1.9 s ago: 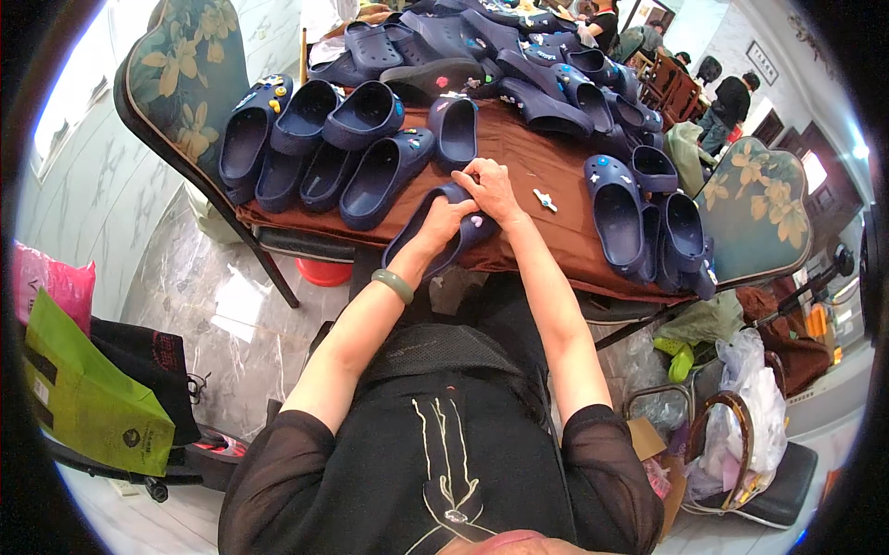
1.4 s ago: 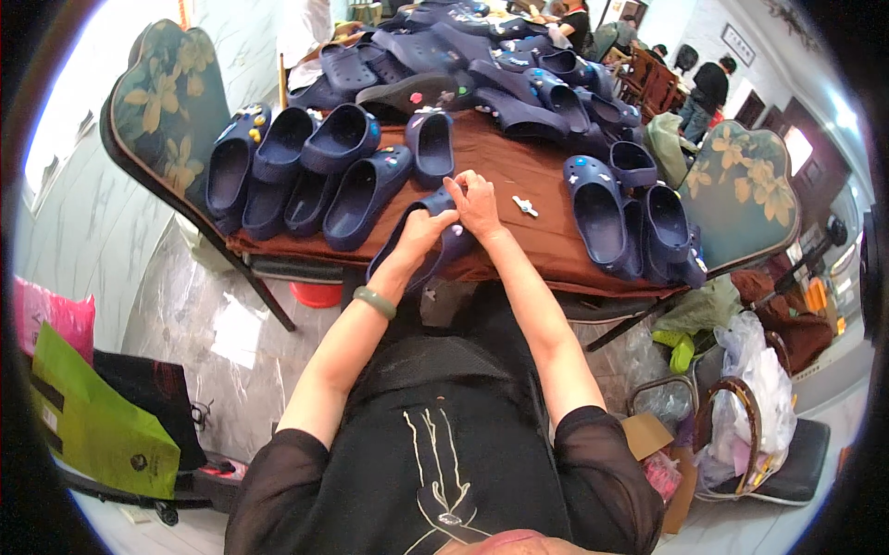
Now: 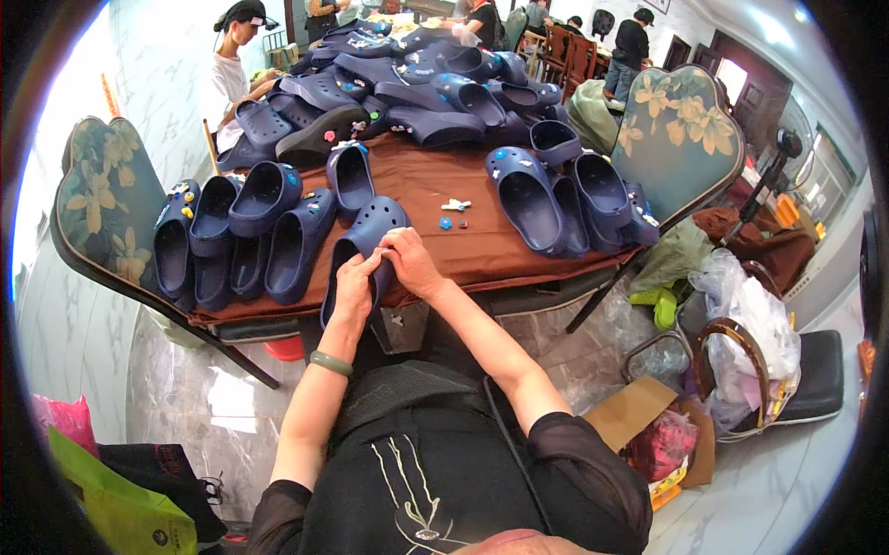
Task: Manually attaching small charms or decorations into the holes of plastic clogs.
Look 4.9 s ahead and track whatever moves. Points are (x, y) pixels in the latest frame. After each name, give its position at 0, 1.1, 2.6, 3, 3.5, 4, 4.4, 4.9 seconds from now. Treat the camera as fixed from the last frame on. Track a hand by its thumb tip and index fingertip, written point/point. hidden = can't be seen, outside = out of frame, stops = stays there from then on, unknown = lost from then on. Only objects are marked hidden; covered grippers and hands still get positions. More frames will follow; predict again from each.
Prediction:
navy blue clog: (364, 253) (369, 253) (387, 268) (392, 267) (382, 271) (380, 268) (390, 264) (392, 267)
left hand: (377, 251)/(382, 244) (396, 251)/(386, 237) (409, 251)/(404, 253) (414, 256)/(409, 246) (413, 257)/(407, 243) (409, 261)/(404, 249) (415, 259)/(410, 244) (416, 273)/(412, 261)
right hand: (385, 251)/(386, 246) (446, 217)/(439, 210) (445, 221)/(461, 230) (452, 223)/(466, 232) (445, 220)/(461, 231) stops

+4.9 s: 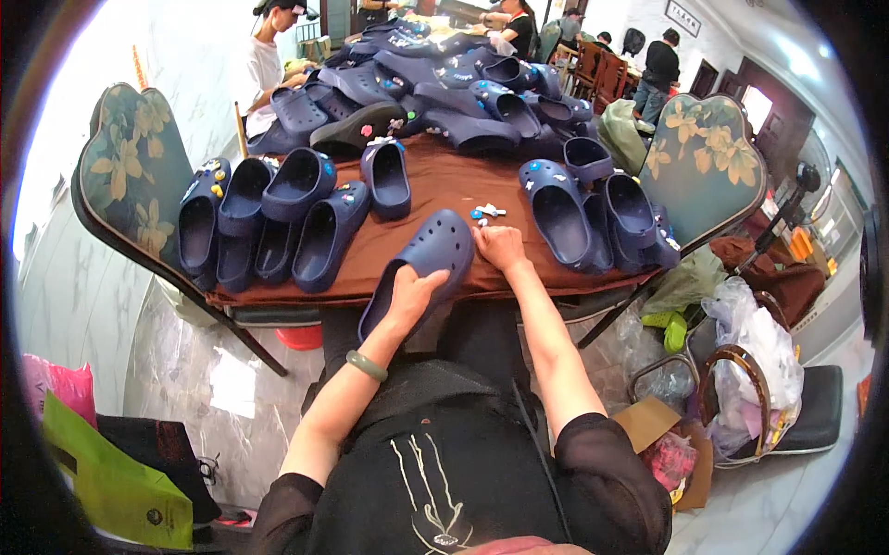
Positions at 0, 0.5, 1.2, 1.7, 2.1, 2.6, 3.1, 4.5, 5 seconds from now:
navy blue clog: (421, 268) (416, 266) (418, 269) (414, 270) (411, 272) (411, 269) (421, 271) (415, 279) (394, 264)
white airplane charm: (492, 211) (492, 211) (485, 213) (469, 209) (450, 219) (441, 225) (461, 222) (452, 231) (423, 214)
left hand: (445, 275)/(441, 263) (435, 262)/(429, 253) (424, 240)/(437, 242) (424, 251)/(434, 250) (423, 252)/(434, 244) (419, 254)/(434, 248) (429, 258)/(448, 249) (429, 262)/(445, 257) (395, 242)/(410, 244)
right hand: (474, 231)/(486, 242) (472, 232)/(484, 244) (485, 215)/(486, 208) (473, 210)/(472, 202) (455, 226)/(458, 213) (446, 241)/(449, 222) (451, 232)/(453, 207) (462, 226)/(458, 220) (477, 219)/(489, 207)

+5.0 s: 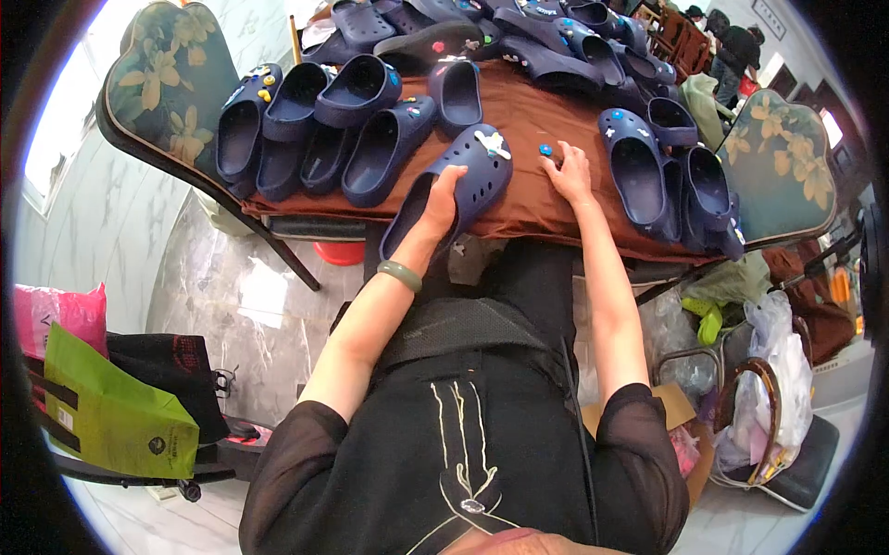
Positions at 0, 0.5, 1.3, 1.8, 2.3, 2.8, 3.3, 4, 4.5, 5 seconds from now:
navy blue clog: (451, 191) (447, 202) (447, 192) (453, 207) (450, 212) (447, 211) (454, 212) (446, 224) (451, 203) (448, 209)
white airplane charm: (492, 143) (486, 154) (485, 146) hidden hidden hidden hidden hidden (535, 199) (533, 209)
round blue charm: (546, 150) hidden hidden hidden hidden hidden hidden hidden (490, 179) hidden
left hand: (456, 168)/(473, 173) (451, 175)/(467, 177) (454, 180)/(464, 181) (478, 196)/(487, 187) (476, 194)/(485, 187) (474, 189)/(483, 181) (465, 178)/(474, 177) (470, 184)/(478, 180) (491, 193)/(496, 177) (487, 189)/(493, 176)
right hand: (545, 159)/(559, 149) (539, 162)/(539, 159) (528, 167)/(528, 164) (487, 167)/(488, 155) (473, 175)/(470, 163) (475, 177)/(470, 162) (475, 183)/(476, 170) (480, 183)/(481, 181) (500, 190)/(490, 154) (500, 192)/(491, 158)

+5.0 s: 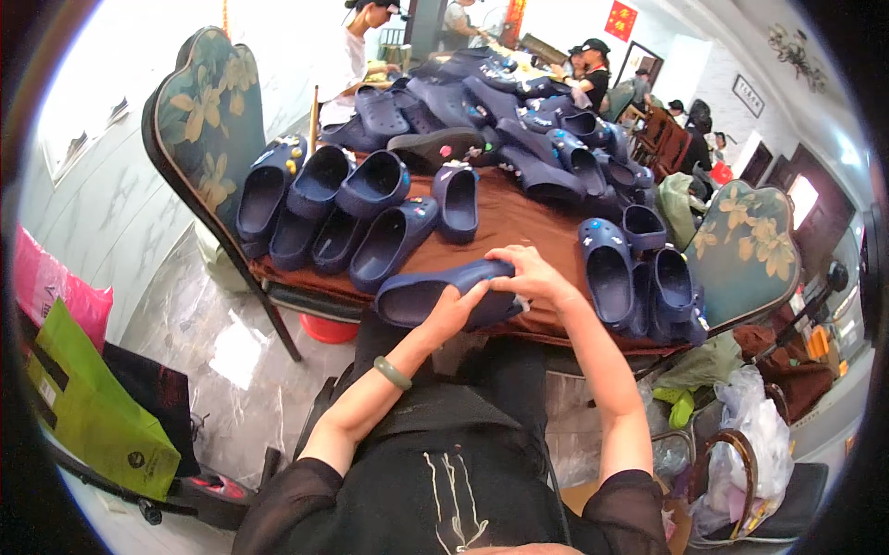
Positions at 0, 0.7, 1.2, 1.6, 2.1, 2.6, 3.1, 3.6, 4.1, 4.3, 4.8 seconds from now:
navy blue clog: (451, 296) (451, 293) (453, 269) (454, 273) (455, 285) (455, 285) (458, 277) (460, 280) (456, 281) stops
white airplane charm: (524, 302) (522, 287) (493, 232) (493, 234) (491, 245) stops
small black and white charm: (547, 272) (547, 272) (547, 272) (547, 272) (547, 272) (547, 272) (547, 269) (547, 267) (501, 272) (495, 267) (493, 275)
left hand: (487, 282)/(493, 271) (486, 277)/(492, 267) (472, 244)/(479, 245) (469, 248)/(477, 251) (474, 275)/(480, 279) (476, 270)/(482, 273) (477, 261)/(481, 265) (473, 260)/(479, 265) (467, 253)/(473, 264) (467, 249)/(474, 259) (470, 260)/(474, 267)
right hand: (497, 286)/(492, 255) (485, 274)/(488, 253) (519, 264)/(524, 266) (522, 264)/(524, 260) (500, 255)/(502, 245) (502, 259)/(503, 246) (545, 264)/(549, 258) (543, 269)/(546, 264) (498, 275)/(502, 267) (494, 274)/(498, 265) (495, 290)/(495, 275)

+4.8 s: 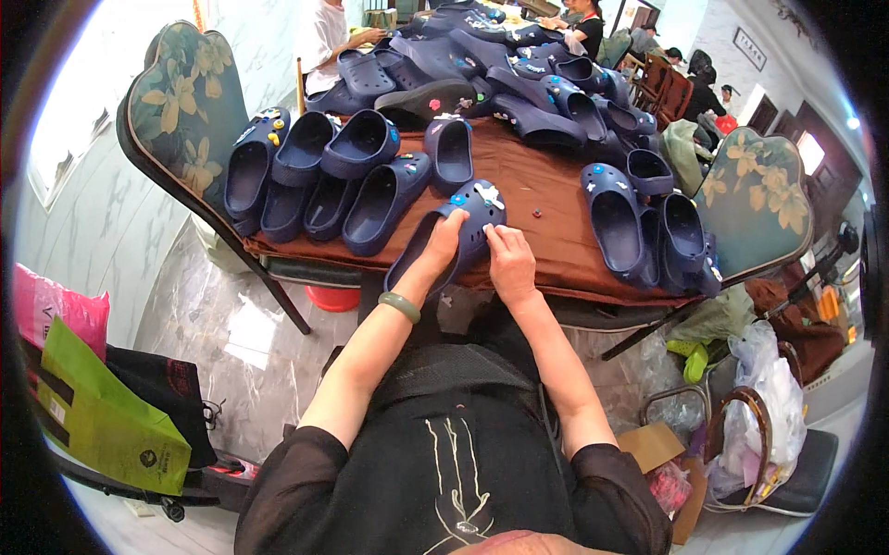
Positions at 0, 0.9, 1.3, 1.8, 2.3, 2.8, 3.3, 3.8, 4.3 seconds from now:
navy blue clog: (447, 239) (458, 230) (453, 217) (449, 230) (450, 226) (449, 228) (449, 224) (454, 223) (456, 229)
white airplane charm: (489, 194) (495, 192) (496, 175) (494, 191) (495, 184) (494, 188) (495, 183) (497, 183) (489, 188)
round blue charm: (458, 200) (470, 195) (468, 178) (466, 192) stops
small black and white charm: (489, 228) (493, 222) (495, 205) (494, 210) stops
small dark purple charm: (536, 214) hidden hidden (483, 221) stops
left hand: (465, 214)/(470, 222) (485, 214)/(486, 213) (483, 226)/(483, 215) (473, 238)/(479, 226) (473, 230)/(480, 221) (471, 228)/(475, 221) (475, 223)/(469, 226) (489, 229)/(479, 227) (419, 257)/(395, 230)
right hand: (493, 244)/(492, 228) (535, 216)/(535, 209) (538, 206)/(542, 196) (482, 228)/(485, 218) (486, 231)/(483, 217) (485, 230)/(485, 223) (486, 241)/(481, 223) (500, 238)/(491, 219) (531, 214)/(533, 203)

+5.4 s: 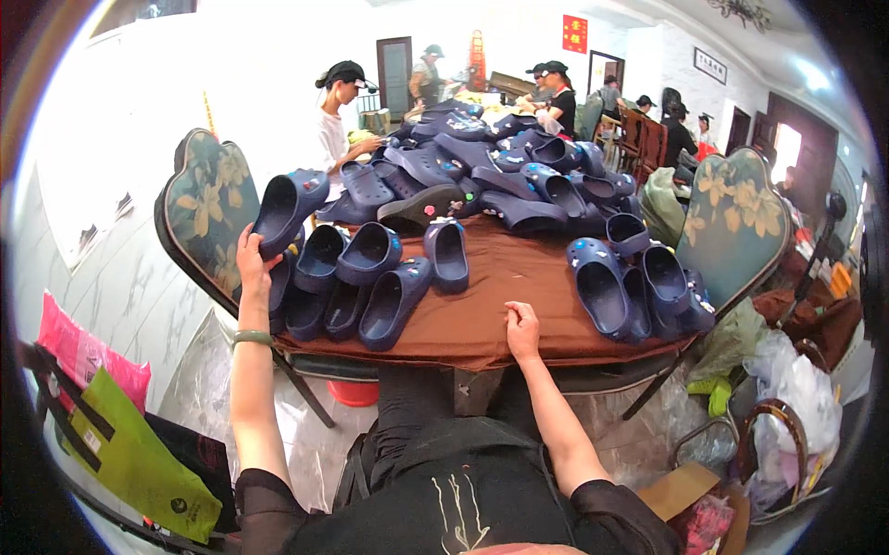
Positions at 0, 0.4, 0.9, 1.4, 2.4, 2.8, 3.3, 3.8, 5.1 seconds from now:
navy blue clog: (289, 210) (296, 225) stops
navy blue clog with charms: (600, 286) (600, 286) (600, 286) (600, 286) (600, 286) (596, 286) (493, 304) (462, 318) (462, 338)
left hand: (259, 233)/(255, 220) (263, 238)/(266, 240) (259, 240)/(263, 246) (365, 259)/(346, 232) (470, 333)/(460, 312) (473, 335)/(460, 314) (501, 325)/(489, 306) (436, 311)/(427, 312) (472, 307)/(475, 317)
right hand: (512, 309)/(508, 305) (507, 307)/(505, 303) (508, 308)/(505, 305) (510, 308)/(507, 305) (569, 306)/(573, 291) (623, 304)/(633, 297) (522, 326)/(528, 313) (488, 285)/(490, 275) (499, 280)/(505, 284)

